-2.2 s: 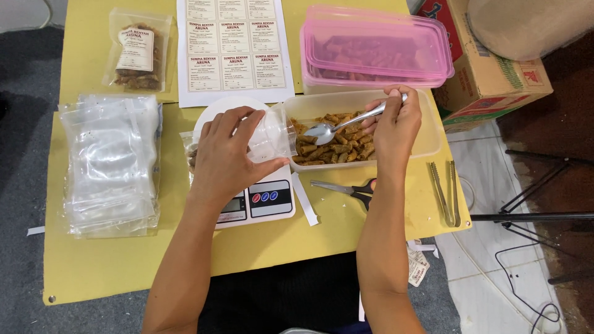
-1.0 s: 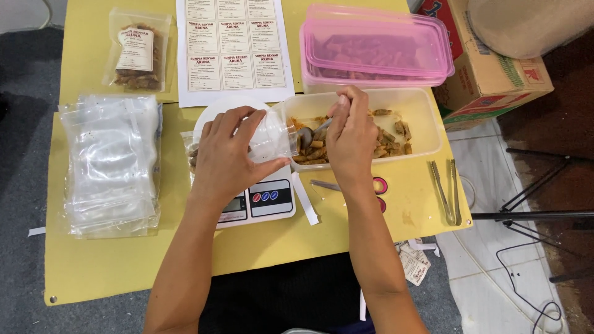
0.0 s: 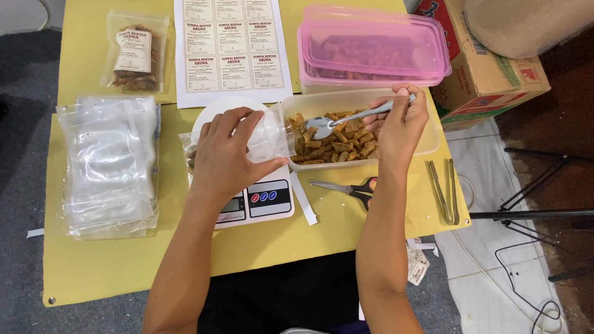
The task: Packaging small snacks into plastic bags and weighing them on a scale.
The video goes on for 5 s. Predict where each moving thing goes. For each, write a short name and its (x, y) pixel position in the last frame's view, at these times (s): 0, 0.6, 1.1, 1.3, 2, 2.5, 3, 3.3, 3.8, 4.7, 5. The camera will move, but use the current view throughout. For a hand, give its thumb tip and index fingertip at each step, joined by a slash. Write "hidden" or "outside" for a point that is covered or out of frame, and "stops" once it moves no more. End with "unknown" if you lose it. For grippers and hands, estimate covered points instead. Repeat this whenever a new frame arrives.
metal spoon: (358, 115) (349, 112) (325, 113) (306, 119) (369, 110) (347, 118) (346, 122) (343, 121) (336, 123) (342, 125) (345, 127)
right hand: (409, 93)/(397, 88) (402, 82)/(390, 77) (378, 88)/(363, 81) (346, 95)/(335, 92) (419, 83)/(409, 75) (388, 90)/(376, 88) (384, 93)/(372, 90) (383, 96)/(370, 91) (374, 95)/(359, 94) (381, 94)/(368, 94) (381, 97)/(369, 96)

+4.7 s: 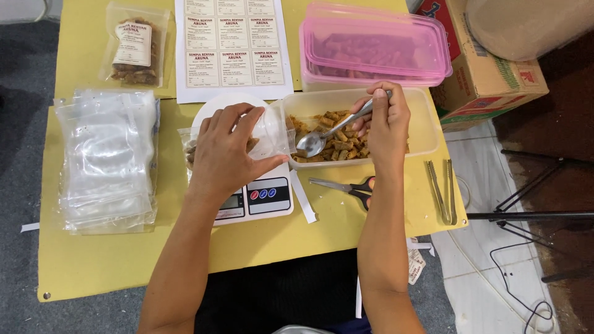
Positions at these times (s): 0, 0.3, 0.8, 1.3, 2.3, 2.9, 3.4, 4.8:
metal spoon: (343, 123) (346, 125) (374, 113) (317, 109) (325, 115) (357, 102) (342, 107) (347, 116)
right hand: (383, 92)/(370, 92) (383, 95)/(370, 94) (429, 89)/(418, 83) (354, 73)/(344, 73) (375, 85)/(361, 76) (412, 78)/(400, 71) (386, 79)/(369, 85) (392, 84)/(378, 85)

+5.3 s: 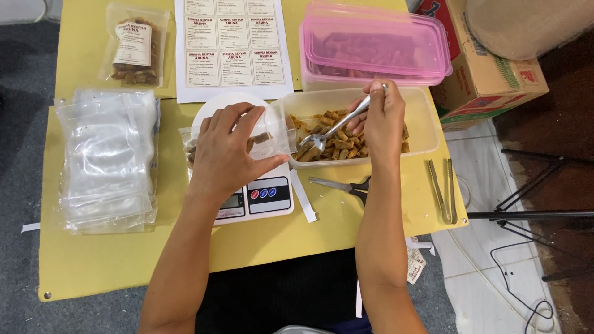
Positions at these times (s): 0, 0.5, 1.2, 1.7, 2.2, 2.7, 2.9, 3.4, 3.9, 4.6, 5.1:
metal spoon: (342, 122) (368, 110) (331, 108) (306, 118) (306, 121) (369, 99) (357, 97) (356, 104) (344, 112) (344, 116) (366, 109)
right hand: (380, 87)/(365, 90) (429, 82)/(413, 82) (380, 74)/(364, 75) (346, 91)/(331, 89) (349, 93)/(332, 93) (423, 78)/(405, 79) (403, 78)/(385, 79) (403, 76)/(385, 82) (387, 81)/(374, 86) (386, 85)/(371, 88) (424, 82)/(408, 83)

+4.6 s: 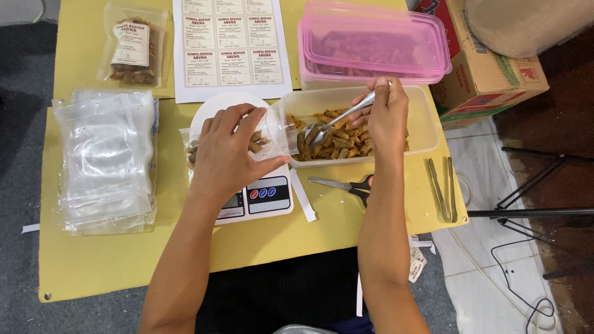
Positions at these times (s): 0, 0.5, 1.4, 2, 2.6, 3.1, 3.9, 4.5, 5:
metal spoon: (343, 115) (365, 108) (325, 111) (329, 113) (328, 115) (367, 103) (344, 113) (346, 118) (340, 123)
right hand: (385, 83)/(370, 87) (424, 80)/(408, 82) (376, 74)/(358, 74) (390, 79)/(369, 79) (381, 86)/(362, 85) (438, 78)/(417, 74) (389, 84)/(371, 87) (392, 88)/(377, 90) (378, 89)/(364, 94)

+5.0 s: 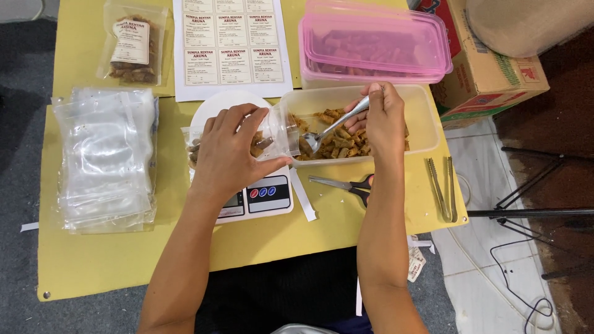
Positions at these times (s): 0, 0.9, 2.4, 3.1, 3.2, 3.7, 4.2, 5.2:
metal spoon: (340, 122) (349, 108) (325, 139) (333, 144) (333, 143) (340, 137) (332, 153) (332, 153)
left hand: (288, 157)/(265, 112) (287, 158)/(267, 114) (287, 158)/(265, 113) (289, 159)/(267, 112) (288, 158)/(266, 113) (288, 159)/(266, 113) (290, 156)/(263, 106) (266, 149)/(259, 111)
right hand: (378, 88)/(364, 93) (408, 72)/(384, 73) (325, 142)/(327, 139) (331, 166)/(339, 138) (334, 165)/(342, 136) (380, 141)/(373, 128) (276, 152)/(290, 116) (262, 114)/(278, 69)

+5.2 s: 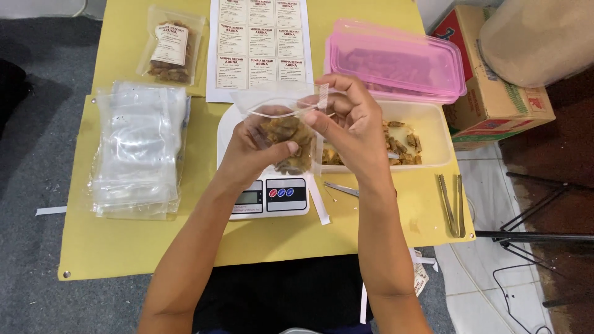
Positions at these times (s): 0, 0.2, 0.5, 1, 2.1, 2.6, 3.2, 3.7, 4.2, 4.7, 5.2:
unlabeled clear zip bag of snacks: (283, 130) (278, 129) (283, 125) (285, 122) (283, 132) (279, 129) (285, 118) (281, 121) (275, 119) (279, 118) (285, 127)
left hand: (294, 150)/(290, 115) (293, 143)/(286, 115) (299, 148)/(290, 115) (298, 143)/(295, 122) (276, 119)/(289, 108) (272, 119)/(285, 105) (283, 145)/(283, 130) (293, 152)/(288, 134) (290, 146)/(286, 142) (294, 147)/(294, 127) (262, 125)/(292, 102)
right hand: (301, 115)/(318, 77) (292, 119)/(299, 108) (299, 110)/(304, 103) (297, 111)/(301, 102) (290, 108)/(294, 107) (285, 115)/(290, 108) (294, 112)/(294, 103) (295, 111)/(296, 104) (287, 118)/(288, 108) (297, 110)/(299, 100) (303, 108)/(309, 95)

